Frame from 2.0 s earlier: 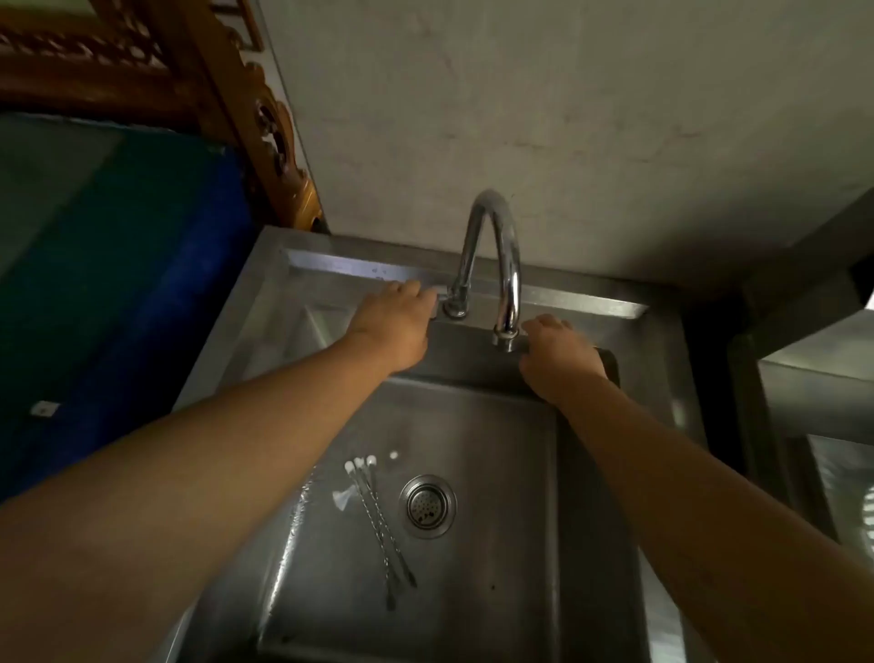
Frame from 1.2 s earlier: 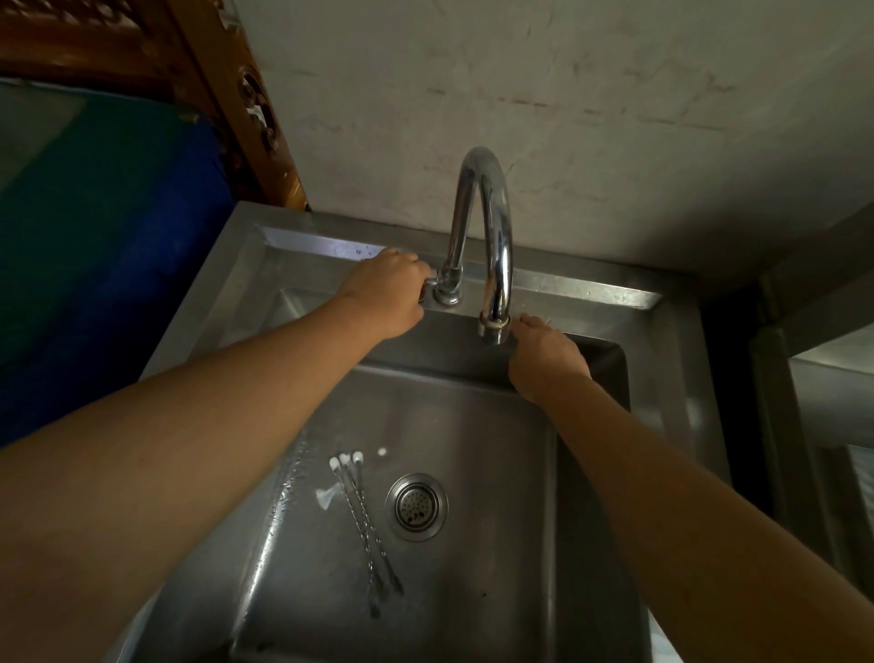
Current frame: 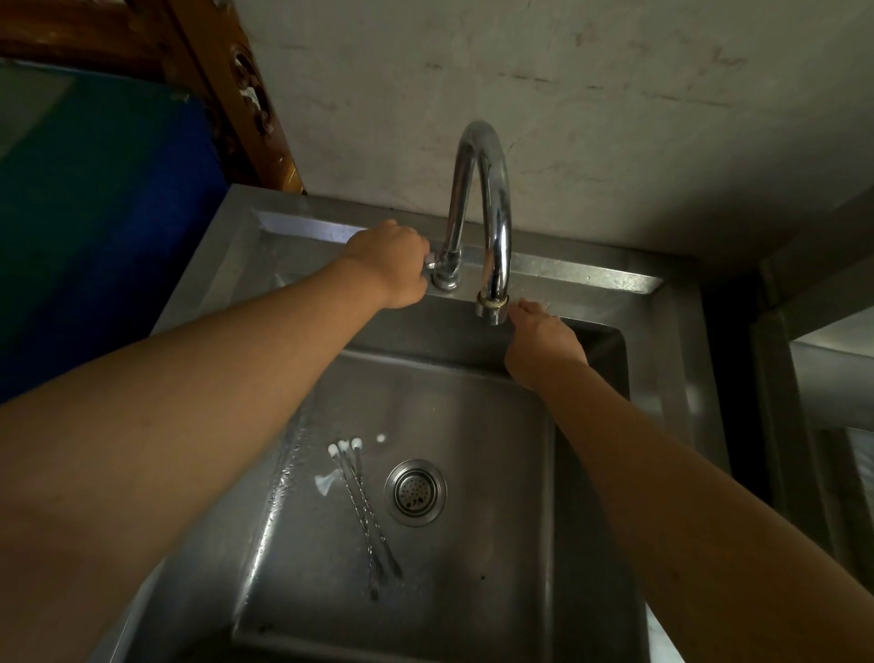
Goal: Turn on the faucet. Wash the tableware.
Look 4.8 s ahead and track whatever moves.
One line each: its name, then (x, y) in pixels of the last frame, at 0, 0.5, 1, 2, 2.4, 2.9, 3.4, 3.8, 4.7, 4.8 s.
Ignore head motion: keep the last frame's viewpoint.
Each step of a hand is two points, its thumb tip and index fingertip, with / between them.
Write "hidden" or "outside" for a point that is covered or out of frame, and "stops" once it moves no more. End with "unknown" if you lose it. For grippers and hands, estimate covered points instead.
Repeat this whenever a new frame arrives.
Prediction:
twisted metal bar spoon with fork end: (366, 510) (366, 510) (366, 510) (370, 498) (359, 498) (375, 519) (461, 523) (476, 489) (427, 455) (431, 455)
twisted metal bar spoon with fork end: (370, 507) (370, 507) (370, 507) (370, 498) (357, 498) (370, 520) (438, 502) (376, 471) (366, 519) (370, 522)
twisted metal bar spoon with fork end: (358, 510) (358, 510) (358, 510) (366, 498) (353, 498) (367, 522) (433, 508) (374, 476) (363, 522) (367, 526)
left hand: (415, 276)/(416, 268) (412, 276)/(415, 269) (366, 383)/(357, 344) (221, 556)/(203, 436) (225, 574)/(201, 434) (330, 477)/(318, 469) (426, 432)/(456, 446) (373, 391)/(391, 418) (427, 459)/(427, 467) (432, 468)/(433, 472)
right hand: (517, 355)/(511, 307) (516, 356)/(509, 307) (457, 437)/(465, 415) (371, 497)/(381, 496) (356, 502)/(359, 501) (366, 487)/(348, 501) (452, 477)/(418, 493) (474, 454)/(443, 452) (439, 421)/(408, 423) (439, 424)/(410, 424)

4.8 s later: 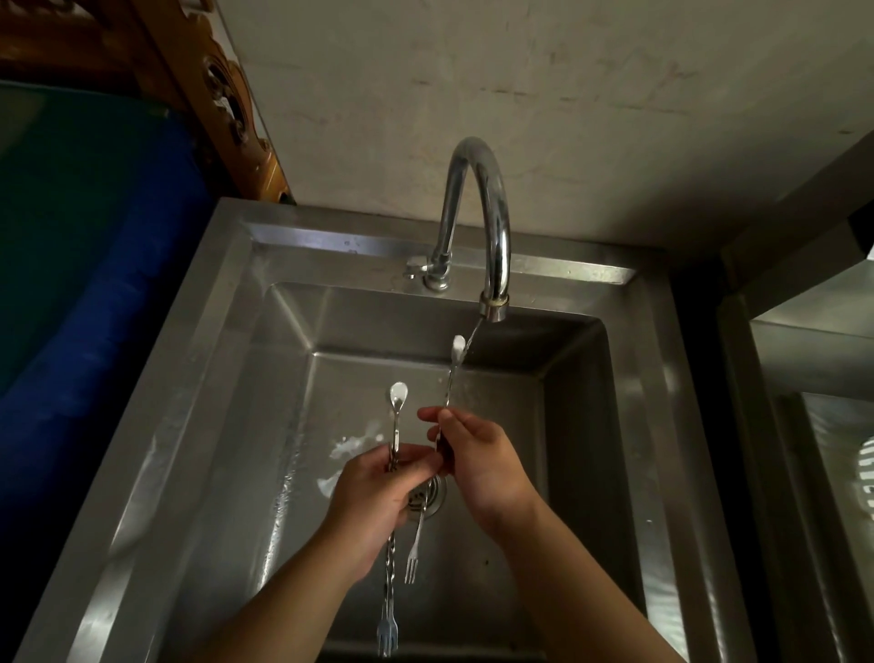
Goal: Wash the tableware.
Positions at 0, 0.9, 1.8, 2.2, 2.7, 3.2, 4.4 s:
left hand: (443, 455)/(442, 461) (427, 461)/(426, 471) (423, 455)/(423, 459) (424, 446)/(421, 468) (432, 458)/(431, 474) (434, 453)/(428, 450) (434, 453)/(430, 452)
right hand: (444, 416)/(417, 418) (442, 399)/(428, 391) (465, 339)/(434, 383) (444, 362)/(434, 375) (474, 341)/(446, 381) (444, 380)/(442, 378) (448, 340)/(440, 372)

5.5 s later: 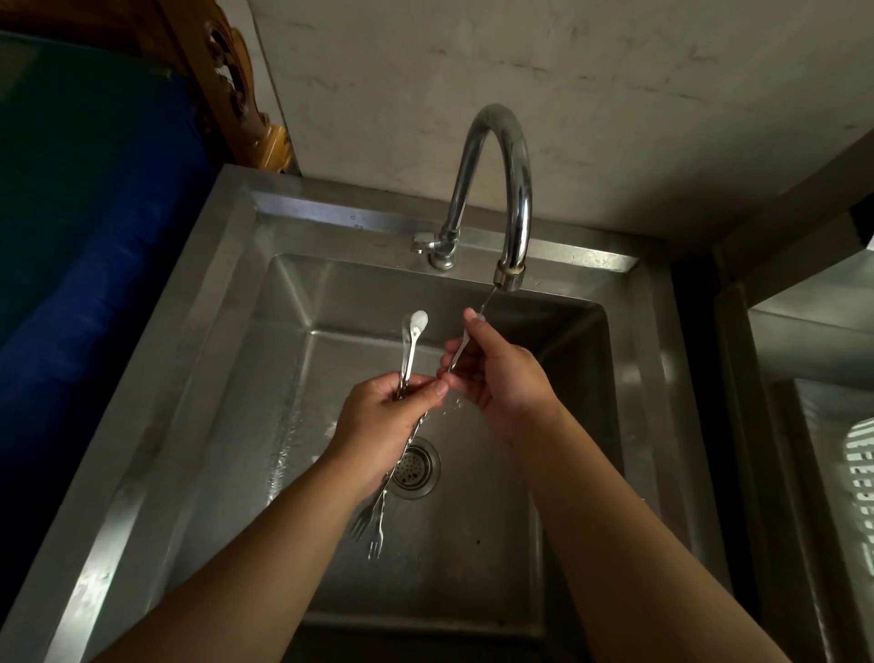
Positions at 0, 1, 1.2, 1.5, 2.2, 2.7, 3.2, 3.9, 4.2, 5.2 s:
twisted metal bar spoon with fork end: (422, 417) (483, 464) (478, 459) (482, 434) (490, 423) (492, 423) (490, 425) (483, 425) (491, 427) (496, 417)
twisted metal bar spoon with fork end: (396, 431) (425, 423) (427, 429) (432, 422) (430, 416) (430, 421) (424, 419) (426, 424) (428, 426) (441, 413)
twisted metal bar spoon with fork end: (393, 435) (421, 426) (422, 435) (417, 451) (410, 451) (407, 458) (401, 457) (403, 463) (404, 464) (426, 451)
left hand: (448, 381)/(444, 381) (443, 355)/(453, 371) (451, 364)/(454, 382) (444, 378)/(446, 392) (439, 381)/(447, 386) (441, 393)/(444, 393) (437, 387)/(443, 387) (439, 395)/(445, 394) (440, 394)/(447, 391) (458, 381)/(461, 376)
right hand: (464, 315)/(445, 350) (456, 360)/(451, 366) (448, 351)/(448, 362) (453, 340)/(459, 355) (456, 330)/(459, 351) (467, 317)/(456, 350) (485, 316)/(450, 354) (487, 313)/(448, 359) (462, 325)/(450, 359) (458, 345)/(464, 339)

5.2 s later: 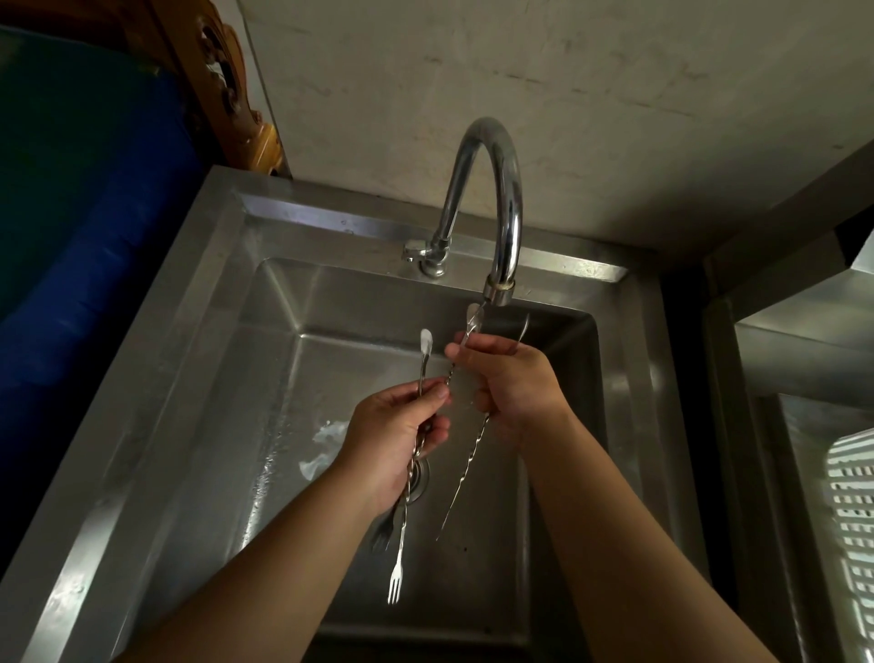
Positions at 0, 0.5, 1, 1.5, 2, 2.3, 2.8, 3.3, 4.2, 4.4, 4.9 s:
twisted metal bar spoon with fork end: (483, 428) (479, 425) (486, 424) (482, 422) (459, 429) (475, 408) (499, 451) (514, 455) (503, 458) (504, 454) (499, 444)
twisted metal bar spoon with fork end: (429, 424) (424, 432) (424, 432) (425, 430) (428, 423) (475, 429) (507, 455) (529, 464) (514, 475) (513, 468) (509, 458)
twisted metal bar spoon with fork end: (412, 462) (402, 478) (399, 474) (404, 467) (409, 465) (427, 450) (412, 447) (416, 437) (424, 428) stops
left hand: (447, 392)/(449, 386) (440, 408)/(443, 405) (436, 406)/(440, 399) (440, 401)/(443, 395) (441, 389)/(449, 390) (440, 379)/(458, 385) (439, 367)/(454, 372) (445, 363)/(455, 361) (454, 366)/(467, 372) stops
right hand: (446, 355)/(454, 349) (454, 328)/(451, 353) (477, 315)/(453, 346) (459, 318)/(453, 347) (460, 330)/(434, 351) (496, 329)/(472, 346) (514, 348)/(482, 366) (508, 333)/(494, 370) (448, 344)/(454, 361) (449, 344)/(455, 358) (447, 329)/(450, 358)

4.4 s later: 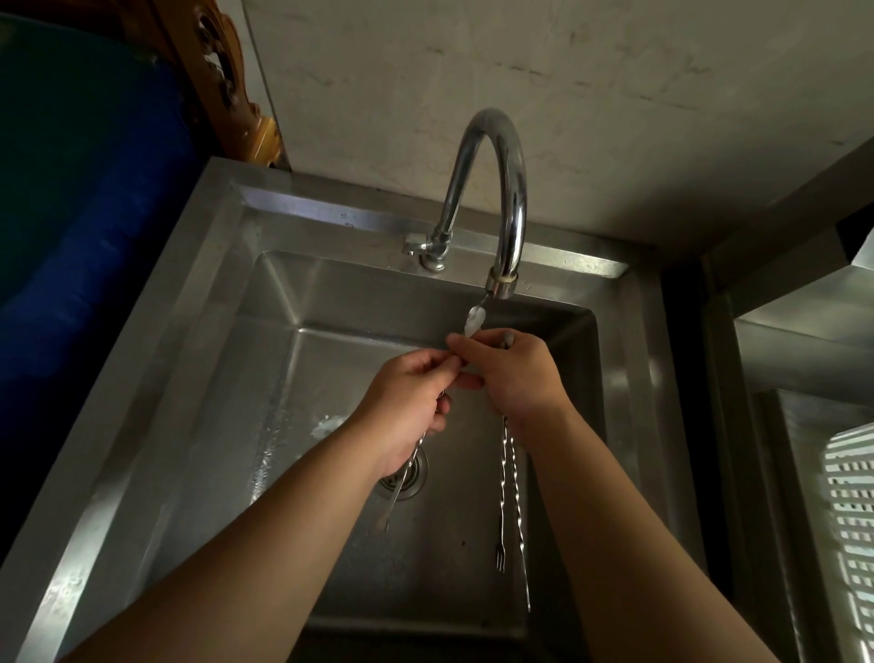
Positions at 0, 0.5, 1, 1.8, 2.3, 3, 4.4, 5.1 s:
twisted metal bar spoon with fork end: (504, 448) (500, 438) (493, 437) (491, 449) (484, 431) (493, 441) (486, 446) (444, 427)
twisted metal bar spoon with fork end: (513, 462) (509, 452) (504, 450) (499, 465) (492, 445) (499, 457) (495, 460) (439, 445)
left hand: (458, 360)/(471, 367) (455, 359)/(465, 364) (454, 365)/(464, 368) (455, 366)/(463, 368) (457, 365)/(463, 364) (464, 363)/(464, 350) (455, 373)/(456, 359) (461, 381)/(462, 380)
right hand: (450, 338)/(456, 353) (448, 323)/(450, 353) (460, 307)/(446, 354) (454, 350)/(450, 361) (476, 304)/(451, 344) (459, 339)/(459, 343) (457, 325)/(463, 342) (493, 305)/(474, 310)

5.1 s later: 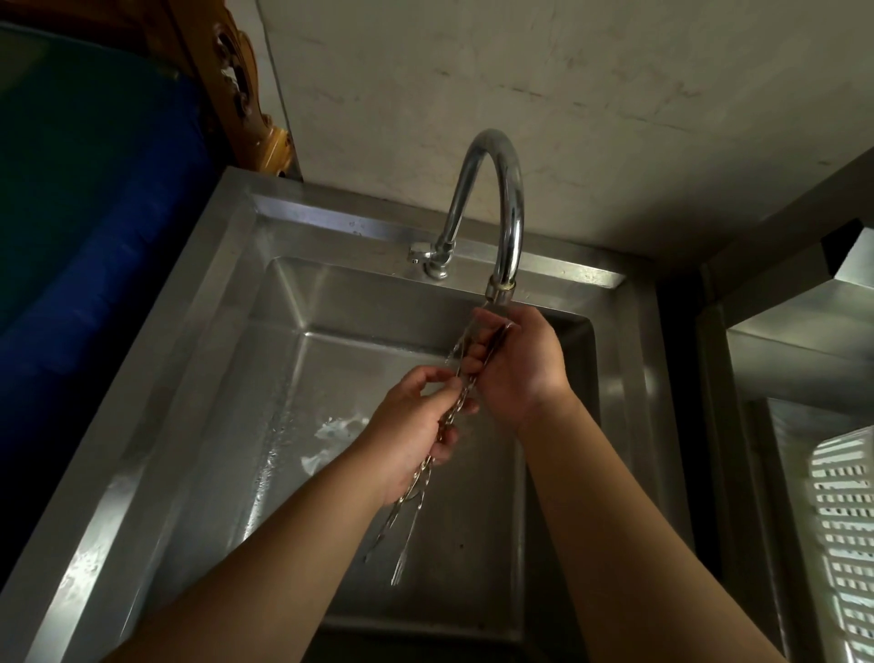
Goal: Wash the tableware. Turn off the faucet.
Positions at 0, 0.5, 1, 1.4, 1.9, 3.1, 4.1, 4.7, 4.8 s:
twisted metal bar spoon with fork end: (445, 427) (455, 424) (496, 440) (507, 439) (491, 425) (495, 432) (491, 442) (462, 570) (447, 642)
twisted metal bar spoon with fork end: (440, 444) (452, 433) (499, 452) (510, 446) (496, 429) (497, 432) (492, 447) (467, 571) (452, 644)
twisted metal bar spoon with fork end: (433, 437) (450, 423) (490, 437) (504, 436) (490, 424) (492, 432) (490, 444) (457, 577) (436, 652)
left hand: (462, 383)/(463, 382) (472, 378)/(489, 353) (456, 347)/(451, 329) (485, 347)/(485, 322) (463, 312)/(469, 285) (426, 296)/(422, 238) (435, 352)/(423, 317) (477, 592)/(476, 569) outside/(471, 638)
right hand: (494, 311)/(475, 316) (472, 351)/(444, 362) (472, 368)/(450, 383) (488, 359)/(462, 372) (485, 365)/(453, 390) (485, 396)/(464, 398) (475, 394)/(462, 401) (454, 508)/(437, 525) (447, 565)/(427, 574)

